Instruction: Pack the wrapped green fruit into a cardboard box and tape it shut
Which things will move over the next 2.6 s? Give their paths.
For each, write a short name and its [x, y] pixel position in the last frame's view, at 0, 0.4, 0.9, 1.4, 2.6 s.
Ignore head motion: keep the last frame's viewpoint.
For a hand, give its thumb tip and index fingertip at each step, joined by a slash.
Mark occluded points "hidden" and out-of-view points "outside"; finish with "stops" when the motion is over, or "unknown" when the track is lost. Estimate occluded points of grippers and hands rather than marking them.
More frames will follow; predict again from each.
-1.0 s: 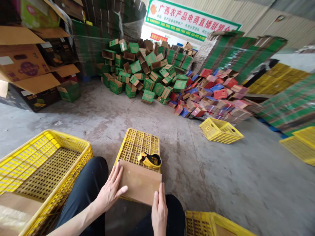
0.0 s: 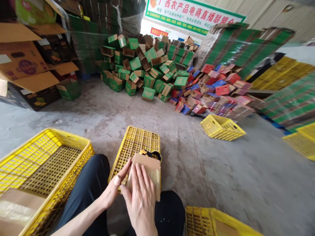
right hand: [123, 187]/[133, 166] [141, 194]/[138, 181] [142, 180]/[141, 166] [148, 193]/[147, 177] [160, 176]/[155, 167]

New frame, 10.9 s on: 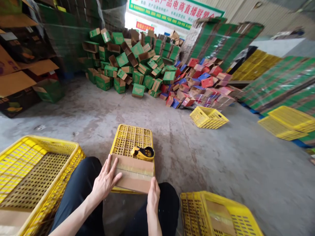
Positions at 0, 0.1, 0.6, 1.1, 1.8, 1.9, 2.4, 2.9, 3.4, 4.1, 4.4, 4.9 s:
left hand: [120, 172]/[117, 158] [120, 172]/[117, 158] [119, 172]/[117, 158] [119, 172]/[116, 158] [117, 170]/[116, 158] [118, 174]/[118, 161] [110, 177]/[117, 159] [116, 214]/[122, 174] [118, 197]/[124, 170] [118, 194]/[121, 166] [116, 194]/[122, 167] [129, 202]/[135, 167]
right hand: [154, 178]/[151, 174] [153, 179]/[152, 175] [144, 181]/[151, 172] [152, 184]/[153, 176] [152, 180]/[154, 173] [153, 181]/[158, 169] [109, 193]/[120, 169] [128, 199]/[127, 179] [138, 185]/[139, 169] [122, 181]/[121, 167] [140, 186]/[137, 170] [127, 192]/[135, 167]

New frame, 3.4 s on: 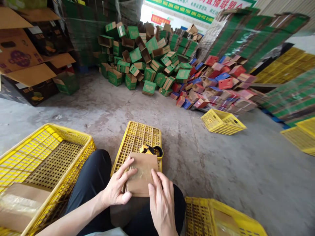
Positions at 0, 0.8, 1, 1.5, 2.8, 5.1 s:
small taped brown cardboard box: [142, 175] [142, 173] [142, 175] [144, 171] [144, 171] [126, 168]
left hand: [131, 195]/[137, 169] [130, 192]/[134, 165] [129, 191]/[135, 166] [141, 201]/[147, 167] [138, 197]/[146, 171] [108, 162]/[110, 151]
right hand: [150, 186]/[151, 170] [135, 180]/[134, 166] [151, 187]/[150, 171] [139, 191]/[148, 167] [154, 187]/[149, 171] [150, 173]/[146, 169]

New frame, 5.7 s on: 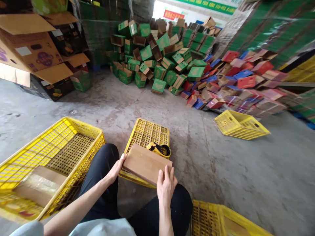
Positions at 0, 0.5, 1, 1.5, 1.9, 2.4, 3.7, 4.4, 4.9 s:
left hand: [125, 154]/[131, 154] [141, 166]/[141, 152] [139, 167]/[141, 155] [137, 161]/[140, 152] [136, 163]/[139, 152] [134, 163]/[133, 149] [141, 178]/[144, 164] [137, 164]/[138, 153] [139, 165]/[140, 152]
right hand: [161, 170]/[165, 166] [159, 171]/[166, 165] [159, 173]/[163, 166] [140, 160]/[141, 153] [138, 165]/[141, 154] [163, 175]/[172, 168] [141, 180]/[147, 169] [164, 180]/[168, 172] [156, 173]/[163, 165]

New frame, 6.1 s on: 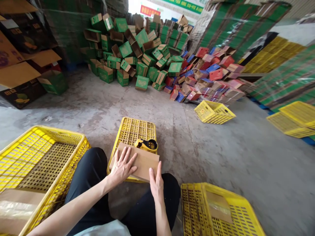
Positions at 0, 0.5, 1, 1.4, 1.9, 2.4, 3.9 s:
left hand: [135, 165]/[136, 153] [127, 156]/[122, 143] [121, 150]/[119, 145] [118, 149]/[119, 148] [115, 150]/[117, 153] [121, 151]/[120, 151] [115, 150]/[118, 152]
right hand: [151, 168]/[161, 161] [155, 164]/[157, 161] [159, 163]/[155, 162] [158, 165]/[154, 165] [152, 170]/[159, 163] [156, 168]/[162, 165] [148, 167]/[159, 155]

